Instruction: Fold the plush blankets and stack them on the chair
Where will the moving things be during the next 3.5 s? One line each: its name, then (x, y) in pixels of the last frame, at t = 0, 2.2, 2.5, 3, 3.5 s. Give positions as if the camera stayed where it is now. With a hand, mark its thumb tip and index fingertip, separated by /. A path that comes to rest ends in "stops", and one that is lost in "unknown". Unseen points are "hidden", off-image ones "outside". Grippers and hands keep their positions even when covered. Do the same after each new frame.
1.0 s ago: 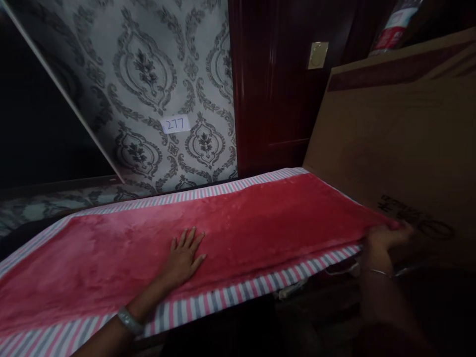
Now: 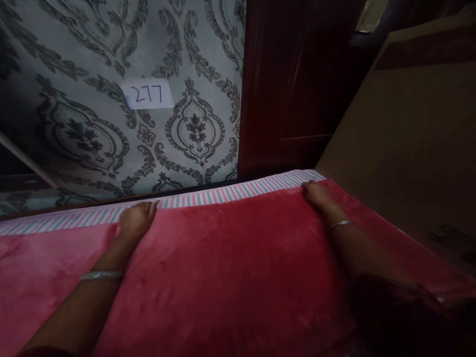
red plush blanket: (201, 268) (205, 246) (198, 254) (196, 265) (189, 271)
left hand: (159, 205)/(154, 214) (219, 237)/(223, 217) (220, 236)/(224, 217) (236, 245)/(238, 224) (268, 323)/(278, 325)

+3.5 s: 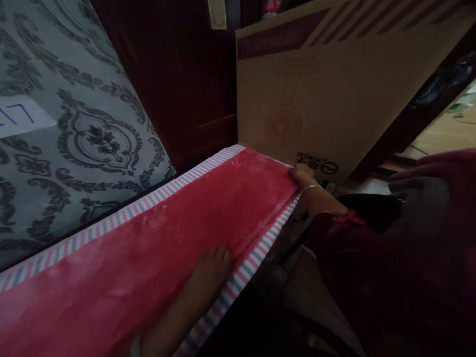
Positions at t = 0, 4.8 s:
red plush blanket: (149, 273) (89, 346)
left hand: (218, 265)/(228, 263) outside
right hand: (286, 170)/(293, 171) (233, 198)/(236, 188)

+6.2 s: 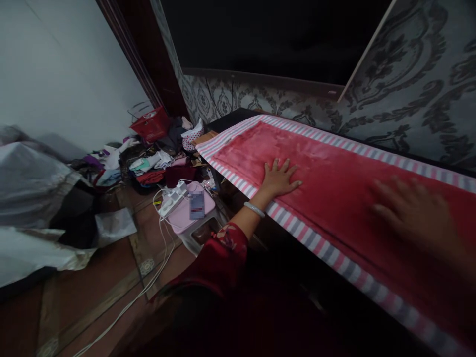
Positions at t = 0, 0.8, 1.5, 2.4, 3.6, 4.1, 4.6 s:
left hand: (303, 182)/(297, 165) (283, 165)/(276, 152) (262, 159)/(252, 151) (254, 158)/(242, 148) (277, 130)/(272, 123) unknown

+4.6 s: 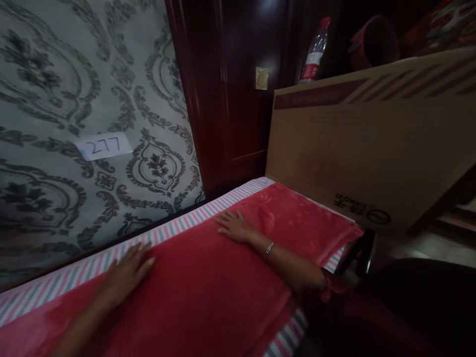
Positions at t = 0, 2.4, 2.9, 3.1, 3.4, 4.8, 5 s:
red plush blanket: (171, 293) (188, 272) (188, 276) (192, 271) (193, 276) outside outside
right hand: (217, 230)/(214, 220) (297, 195)/(304, 200) (315, 202)/(327, 210) (320, 204)/(328, 210) (321, 204)/(328, 203) (289, 271)/(283, 254) (269, 274)/(264, 249)

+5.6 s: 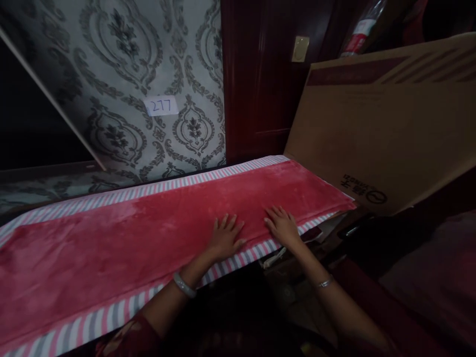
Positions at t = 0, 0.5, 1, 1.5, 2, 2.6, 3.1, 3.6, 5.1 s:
left hand: (246, 240)/(244, 224) (200, 234)/(195, 218) (177, 245)/(175, 227) (154, 255)/(148, 238) (116, 266)/(105, 253) (61, 281)/(37, 277) (39, 273)/(15, 268) (35, 259)/(27, 259) unknown
right hand: (265, 218)/(264, 208) (226, 226)/(224, 212) (232, 228)/(228, 217) (194, 245)/(187, 231) (197, 245)/(191, 232) (200, 246)/(194, 232) (200, 247)/(193, 234) (201, 247)/(193, 235) (199, 207)/(198, 197)

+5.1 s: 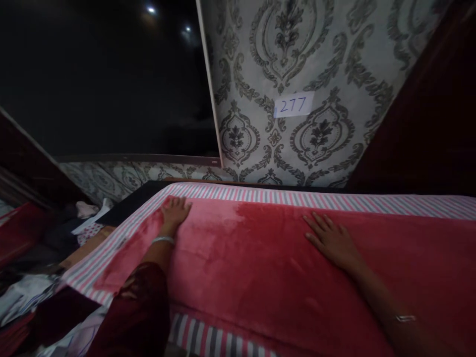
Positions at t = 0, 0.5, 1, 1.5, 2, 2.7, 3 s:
right hand: (305, 232)/(302, 216) (304, 228)/(303, 213) (321, 254)/(317, 234) (323, 255)/(318, 234) (324, 256)/(319, 236) (371, 338)/(349, 297) (414, 315)/(403, 280)

